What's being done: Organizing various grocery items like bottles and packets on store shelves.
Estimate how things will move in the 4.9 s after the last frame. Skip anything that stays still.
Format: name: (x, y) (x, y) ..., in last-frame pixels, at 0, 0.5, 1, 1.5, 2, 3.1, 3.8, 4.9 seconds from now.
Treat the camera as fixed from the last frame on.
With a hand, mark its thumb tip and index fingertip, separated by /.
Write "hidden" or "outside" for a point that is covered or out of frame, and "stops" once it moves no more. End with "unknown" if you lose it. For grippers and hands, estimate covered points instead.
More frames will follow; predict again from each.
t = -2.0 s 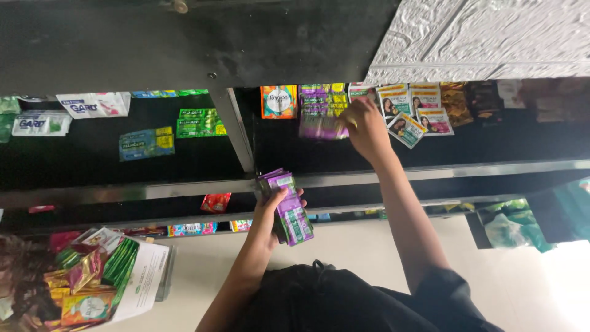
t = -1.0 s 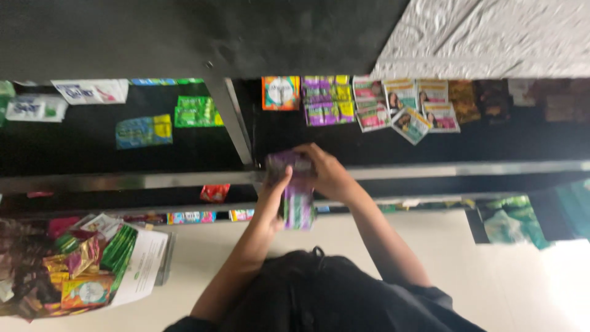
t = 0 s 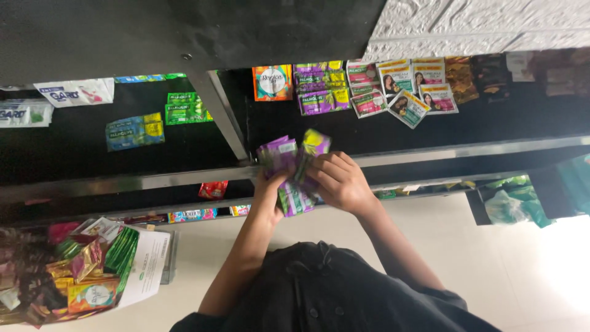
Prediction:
purple Palmolive sachet: (310, 159) (317, 168) (314, 101) (312, 108) (312, 108) (312, 108) hidden hidden
purple Palmolive sachet: hidden hidden hidden hidden (335, 134) (309, 100) (315, 111) (315, 111)
right hand: (317, 182)/(311, 171) (324, 149)/(321, 143) (321, 90)/(323, 81) (304, 134)/(300, 123) (356, 134)/(360, 128) (310, 107)/(312, 102) (292, 166)/(294, 148) (312, 157)/(309, 142)

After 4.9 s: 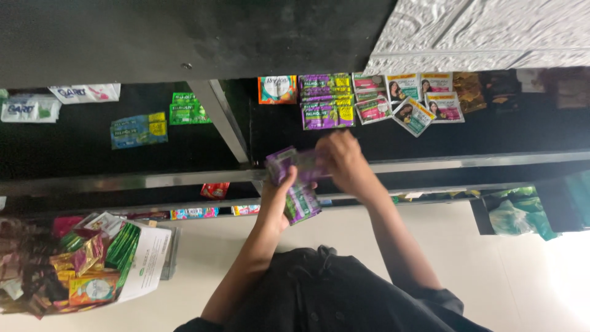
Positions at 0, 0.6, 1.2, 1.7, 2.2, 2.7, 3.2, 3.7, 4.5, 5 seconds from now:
stack of purple sachets: (293, 186) (289, 188) (315, 216) (280, 299) outside outside outside outside outside outside
purple Palmolive sachet: (311, 164) (320, 121) (293, 256) stops
left hand: (294, 171)/(291, 164) (293, 172)/(292, 166) (329, 207)/(327, 194) (292, 298)/(291, 290) outside outside outside outside outside/(302, 324) outside/(297, 331)
right hand: (324, 161)/(322, 146) (323, 122)/(327, 106) (331, 211)/(345, 201) (281, 307)/(292, 302) outside outside outside outside outside outside

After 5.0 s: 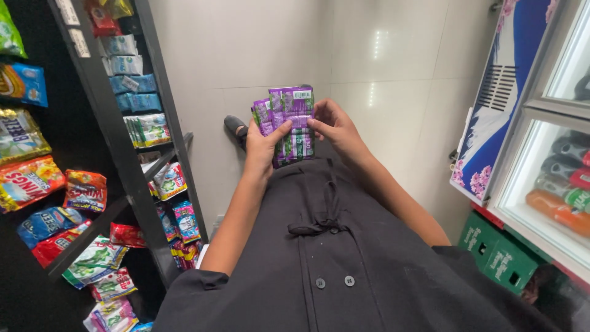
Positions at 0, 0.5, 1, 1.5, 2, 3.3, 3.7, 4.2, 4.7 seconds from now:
stack of purple sachets: (287, 125) (291, 123) (316, 109) (309, 93) (240, 81) (140, 116) (132, 111) (135, 91) (139, 110)
purple Palmolive sachet: hidden hidden (340, 112) (340, 103) (260, 117) outside outside outside outside
purple Palmolive sachet: hidden hidden hidden hidden hidden hidden hidden outside (56, 136)
left hand: (289, 122)/(276, 110) (293, 118)/(280, 105) (321, 107)/(308, 91) (320, 104)/(308, 77) (252, 90)/(236, 55) (115, 118)/(117, 92) (100, 107)/(110, 84) (85, 84)/(94, 58) (132, 84)/(136, 54)
right hand: (310, 121)/(312, 114) (315, 118)/(317, 110) (346, 114)/(348, 107) (348, 112)/(366, 94) (291, 91)/(293, 46) outside outside (68, 38)/(48, 15) (153, 123)/(102, 103)

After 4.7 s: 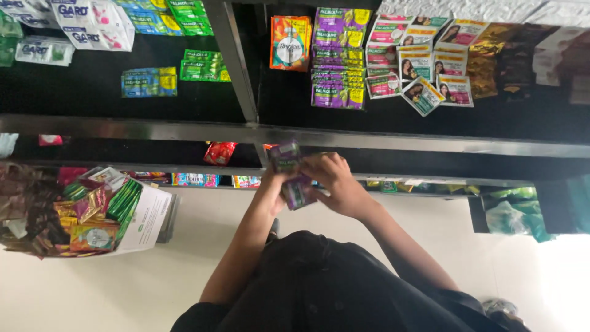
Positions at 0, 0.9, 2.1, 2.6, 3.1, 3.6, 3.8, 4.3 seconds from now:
stack of purple sachets: (291, 175) (294, 178) (303, 181) (290, 180) (292, 177) (299, 161) (300, 164) (298, 169)
purple Palmolive sachet: (302, 170) (326, 100) (332, 105) (332, 105) hidden hidden hidden hidden
purple Palmolive sachet: hidden hidden (314, 174) (316, 126) (329, 109) (329, 102) stops
purple Palmolive sachet: hidden hidden hidden hidden hidden (314, 150) (338, 127) (311, 158)
left hand: (294, 164)/(296, 155) (296, 173)/(288, 155) (307, 172)/(300, 153) (296, 168)/(290, 155) (296, 166)/(295, 151) (306, 157)/(295, 137) (302, 152)/(298, 138) (297, 156)/(295, 142)
right hand: (308, 188)/(305, 169) (334, 99)/(332, 85) (316, 171)/(316, 148) (337, 125)/(335, 119) (336, 109)/(338, 108) (317, 138)/(321, 124) (346, 127)/(352, 118) (309, 155)/(309, 138)

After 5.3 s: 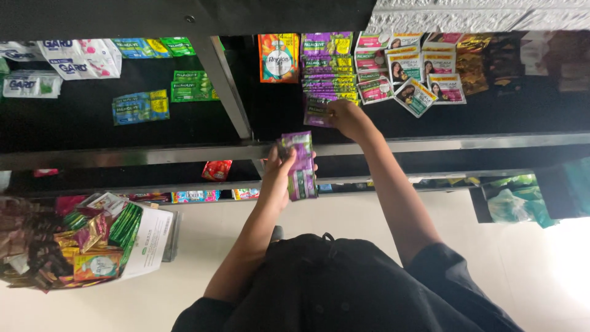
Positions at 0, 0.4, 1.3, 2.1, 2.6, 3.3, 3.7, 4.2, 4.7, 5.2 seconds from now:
stack of purple sachets: (299, 166) (295, 160) (287, 171) hidden hidden hidden hidden hidden hidden hidden
purple Palmolive sachet: hidden (348, 115) (319, 117) (325, 117) hidden hidden hidden hidden hidden hidden
purple Palmolive sachet: hidden hidden hidden (301, 120) (302, 121) (315, 120) (320, 109) stops
left hand: (295, 151)/(297, 142) (283, 139)/(290, 133) (285, 156)/(286, 143) (292, 142)/(284, 125) (301, 136)/(298, 119) (306, 122)/(297, 128) (309, 171)/(306, 159) (216, 290)/(204, 277) outside (103, 331)/(96, 329)
right hand: (325, 116)/(328, 114) (348, 122)/(360, 117) (324, 110)/(326, 104) (307, 147)/(312, 135) (323, 124)/(324, 113) (325, 117)/(324, 110) (339, 132)/(337, 123) (242, 274)/(241, 272) (145, 322)/(152, 323) (100, 266)/(104, 265)

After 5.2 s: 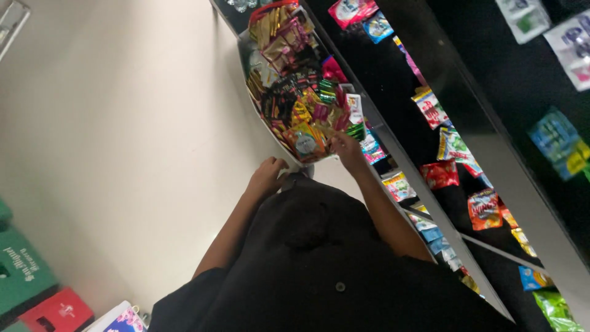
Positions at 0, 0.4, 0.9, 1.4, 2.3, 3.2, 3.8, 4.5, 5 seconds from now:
stack of orange Rejoice sachets: (306, 143) (306, 143) (306, 143) (303, 121) (321, 137) (443, 231) (527, 243) (583, 292) outside
orange Rejoice sachet: hidden hidden hidden hidden hidden (427, 233) (497, 246) (550, 278) outside
left hand: (286, 175)/(285, 167) (265, 141)/(264, 133) (270, 95)/(272, 86) (274, 134)/(279, 128) (311, 113)/(311, 129) (422, 217)/(431, 209) (489, 228)/(498, 221) (517, 252)/(522, 240) (562, 226)/(563, 214)
right hand: (333, 139)/(330, 138) (336, 124)/(338, 121) (324, 151)/(327, 149) (301, 135)/(324, 129) (319, 147)/(329, 145) (436, 245)/(445, 247) (516, 264)/(516, 266) (577, 293)/outside outside

